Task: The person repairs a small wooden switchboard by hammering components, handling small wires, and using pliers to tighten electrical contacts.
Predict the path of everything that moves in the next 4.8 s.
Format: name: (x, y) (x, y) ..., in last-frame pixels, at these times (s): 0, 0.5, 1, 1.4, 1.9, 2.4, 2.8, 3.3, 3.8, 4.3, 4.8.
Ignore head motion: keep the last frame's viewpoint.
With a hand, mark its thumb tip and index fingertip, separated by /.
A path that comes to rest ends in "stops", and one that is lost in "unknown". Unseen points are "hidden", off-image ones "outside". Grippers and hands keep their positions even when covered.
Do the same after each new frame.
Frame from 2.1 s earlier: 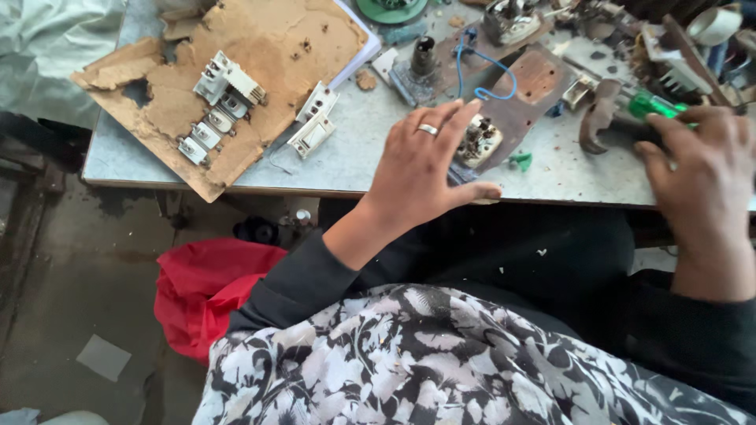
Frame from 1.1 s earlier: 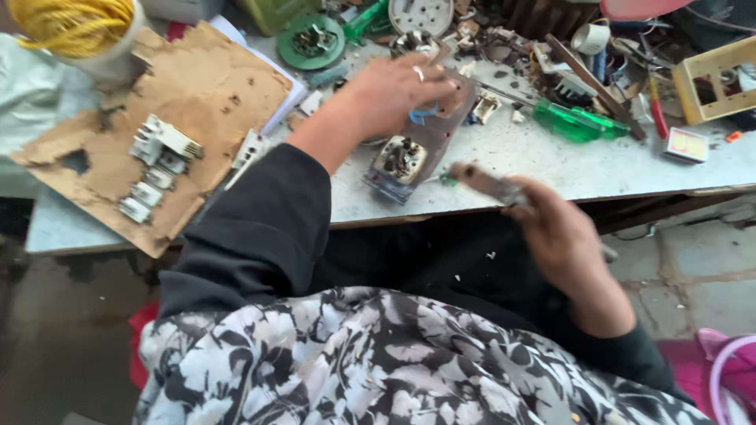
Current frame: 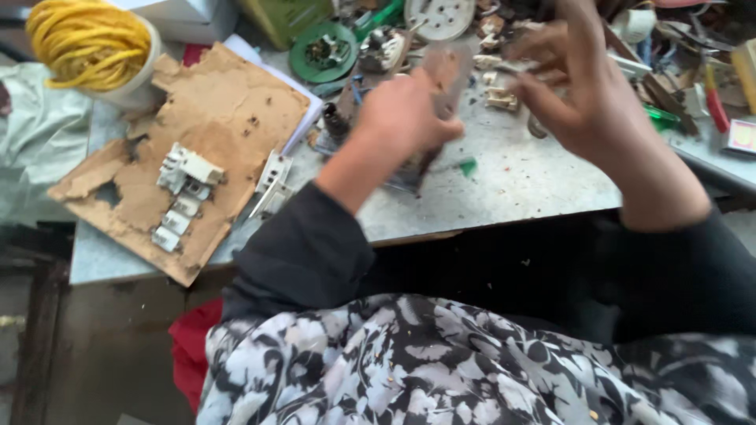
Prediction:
wooden board with white square switch: (435, 109) (402, 84) (404, 83) (423, 88) (328, 65) (408, 86) (487, 90) (493, 203) (457, 205) (458, 203) (468, 106)
wooden board with bulb holder and blue wire: (360, 94) (373, 76) (355, 86) (358, 87) (373, 56) (376, 88) (373, 63) (371, 75) stops
left hand: (461, 131)/(413, 84) (401, 84)/(384, 33) (409, 77)/(400, 45) (458, 102)/(397, 39) (313, 19)/(318, 5) (401, 51)/(396, 16) (419, 113)/(438, 42) (392, 93)/(423, 46) (444, 146)/(438, 92) (440, 155)/(433, 142) (428, 124)/(425, 95)
right hand: (510, 88)/(525, 51) (434, 64)/(441, 53) (440, 69)/(437, 42) (439, 85)/(427, 50) (433, 75)/(441, 66) (452, 72)/(464, 17) (499, 96)/(513, 46) (549, 191)/(524, 178) (478, 243)/(455, 226) (471, 207)/(462, 195) (496, 86)/(493, 73)

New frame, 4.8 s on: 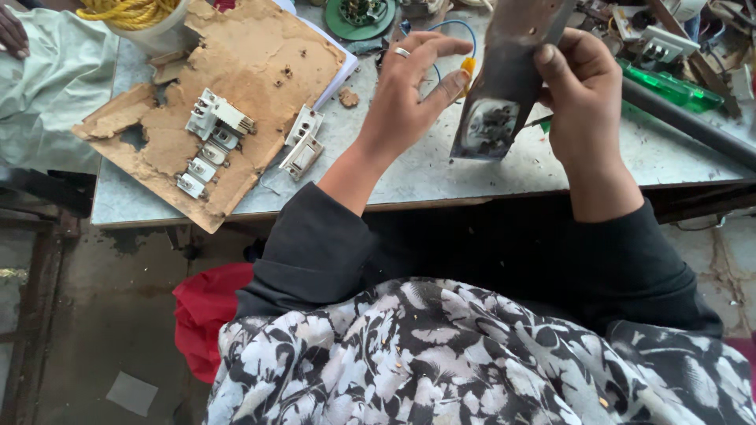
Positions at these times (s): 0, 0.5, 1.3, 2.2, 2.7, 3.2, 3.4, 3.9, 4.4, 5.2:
claw hammer: (664, 111) (664, 111) (626, 85) (533, 125) (539, 123) (542, 122) (558, 112) (600, 132) (588, 125) (553, 133)
wooden board with white square switch: (510, 68) (514, 74) (488, 90) (480, 96) (490, 103) stops
left hand: (469, 84)/(469, 51) (449, 106)/(474, 73) (475, 177)/(430, 108) (459, 168)/(418, 118) (466, 167)/(421, 115) (413, 140)/(368, 87) (267, 44)/(198, 12) (314, 5)/outside outside outside
right hand: (541, 50)/(537, 36) (547, 62)/(563, 25) (631, 117)/(635, 92) (562, 125)/(557, 113) unknown

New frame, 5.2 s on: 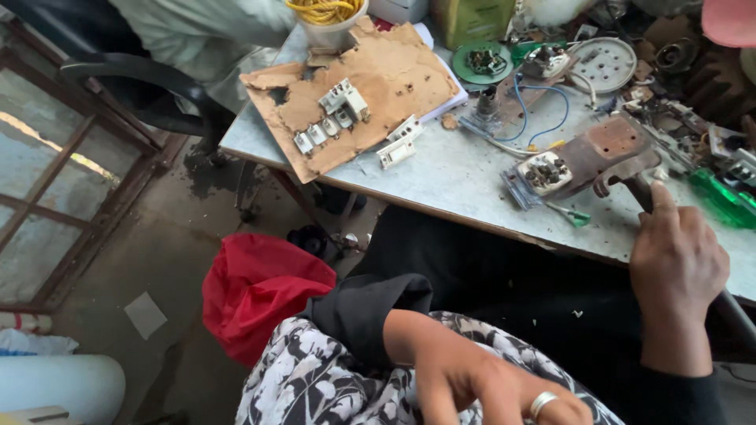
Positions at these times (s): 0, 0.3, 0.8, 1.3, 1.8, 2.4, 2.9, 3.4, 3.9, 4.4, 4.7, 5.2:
claw hammer: (645, 196) (651, 199) (654, 192) (664, 195) (619, 192) (676, 157) (681, 164) outside (721, 274) outside outside outside
wooden board with white square switch: (581, 159) (581, 159) (581, 159) (581, 159) (597, 147) (596, 156) (595, 159) (609, 164) (571, 160) (564, 154) (555, 148) (540, 109)
left hand: outside outside outside (543, 284)/(561, 230) (550, 207)/(527, 160) (549, 207)/(526, 158) (542, 205)/(524, 155) (548, 173)/(551, 122) (610, 139)/(647, 161) (567, 122)/(634, 128) (581, 101)/(612, 107) unknown
right hand: (646, 217)/(657, 198) (653, 223)/(664, 200) (654, 220)/(663, 196) (662, 218)/(678, 190) (632, 215)/(634, 178) (658, 205)/(650, 190) (671, 209)/(666, 193) (745, 282)/outside (701, 294)/(747, 256) outside outside outside/(740, 333)

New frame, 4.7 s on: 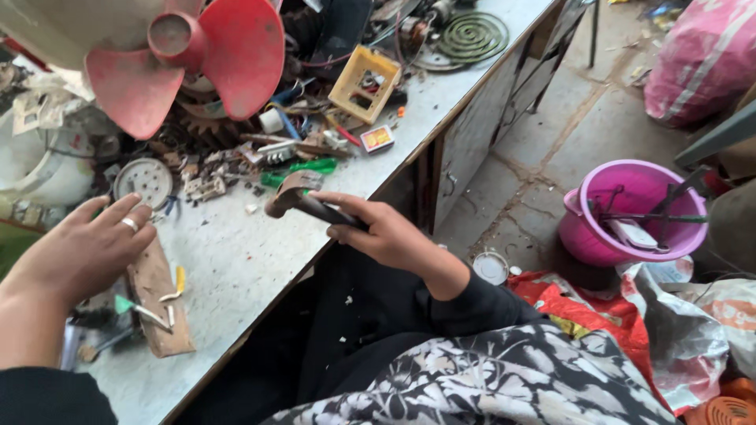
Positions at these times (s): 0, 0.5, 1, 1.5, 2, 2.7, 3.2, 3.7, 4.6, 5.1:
claw hammer: (325, 213) (352, 197) (281, 256) (141, 369) (230, 232) (259, 245) (238, 250) (188, 270) (267, 261) (246, 308)
wooden board with white square switch: (154, 289) (86, 299) outside (2, 389) (94, 338) (119, 345) (108, 356) (135, 334) (141, 316) (135, 267)
wooden board with bulb holder and blue wire: (94, 319) (94, 319) (94, 319) outside outside stops
right hand: (333, 234)/(315, 192) (363, 221)/(374, 234) (288, 278)/(269, 241) (171, 359)/(121, 367) (254, 237)/(227, 229) (276, 250)/(260, 238) (251, 258)/(237, 240) (222, 270)/(180, 266) (281, 272)/(262, 248) (266, 317)/(249, 297)

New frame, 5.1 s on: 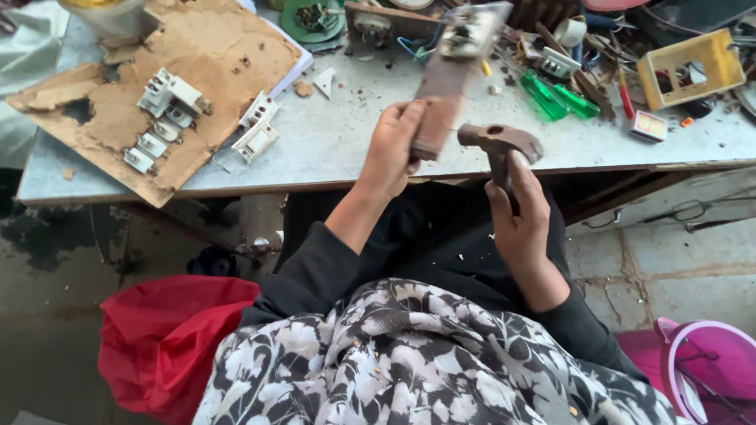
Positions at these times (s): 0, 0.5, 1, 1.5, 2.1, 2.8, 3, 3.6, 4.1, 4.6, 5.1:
claw hammer: (502, 171) (524, 181) (491, 185) (479, 195) (488, 172) (482, 103) (507, 101) (450, 118) (492, 156) (486, 172) (518, 171)
wooden board with white square switch: (451, 77) (437, 89) (431, 105) (432, 101) (434, 108) (433, 111) (435, 114) (430, 102) (426, 105) (371, 47) (413, 103)
wooden board with bulb holder and blue wire: (396, 29) (396, 29) (396, 29) (396, 29) (396, 29) (396, 29) (396, 29) hidden hidden (412, 46) (436, 53)
left hand: (415, 105)/(424, 110) (412, 107)/(406, 100) (409, 125)/(403, 101) (407, 119)/(402, 90) (398, 141)/(393, 118) (403, 141)/(398, 119) (404, 138)/(397, 117) (404, 134)/(397, 109) (400, 134)/(384, 115) (363, 83)/(331, 60) (429, 181)/(406, 112)
right hand: (503, 191)/(521, 165) (515, 196)/(538, 165) (484, 203)/(497, 172) (474, 210)/(481, 177) (487, 188)/(497, 152) (504, 122)/(501, 81) (488, 138)/(483, 94) (467, 142)/(460, 125) (488, 175)/(494, 138) (487, 194)/(488, 159) (509, 190)/(524, 150)

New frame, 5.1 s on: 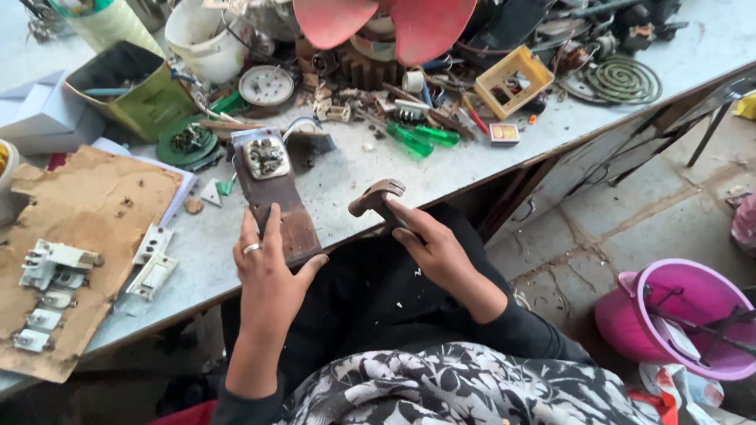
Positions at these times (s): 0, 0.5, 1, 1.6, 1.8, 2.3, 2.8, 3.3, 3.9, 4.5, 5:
claw hammer: (393, 217) (383, 221) (377, 237) (326, 224) (367, 198) (307, 230) (310, 231) (348, 202) (334, 218) (352, 148) (294, 167)
wooden board with white square switch: (275, 198) (253, 210) (249, 208) (240, 207) (238, 203) (243, 213) (251, 207) (254, 202) (248, 209) (257, 217) (253, 220)
left hand: (322, 258)/(272, 208) (300, 266)/(277, 233) (270, 265)/(247, 235) (261, 257)/(235, 232) (254, 257)/(224, 236) (261, 255)/(230, 238) (260, 253)/(233, 237) (277, 262)/(253, 232) (308, 262)/(253, 235) (288, 264)/(264, 226) (287, 262)/(262, 230)
right hand: (395, 236)/(390, 199) (396, 244)/(383, 215) (378, 257)/(368, 226) (341, 241)/(332, 225) (336, 242)/(326, 219) (344, 237)/(334, 225) (320, 249)/(296, 234) (352, 222)/(330, 202) (346, 235)/(328, 205) (353, 190)/(338, 158) (309, 187)/(293, 150)

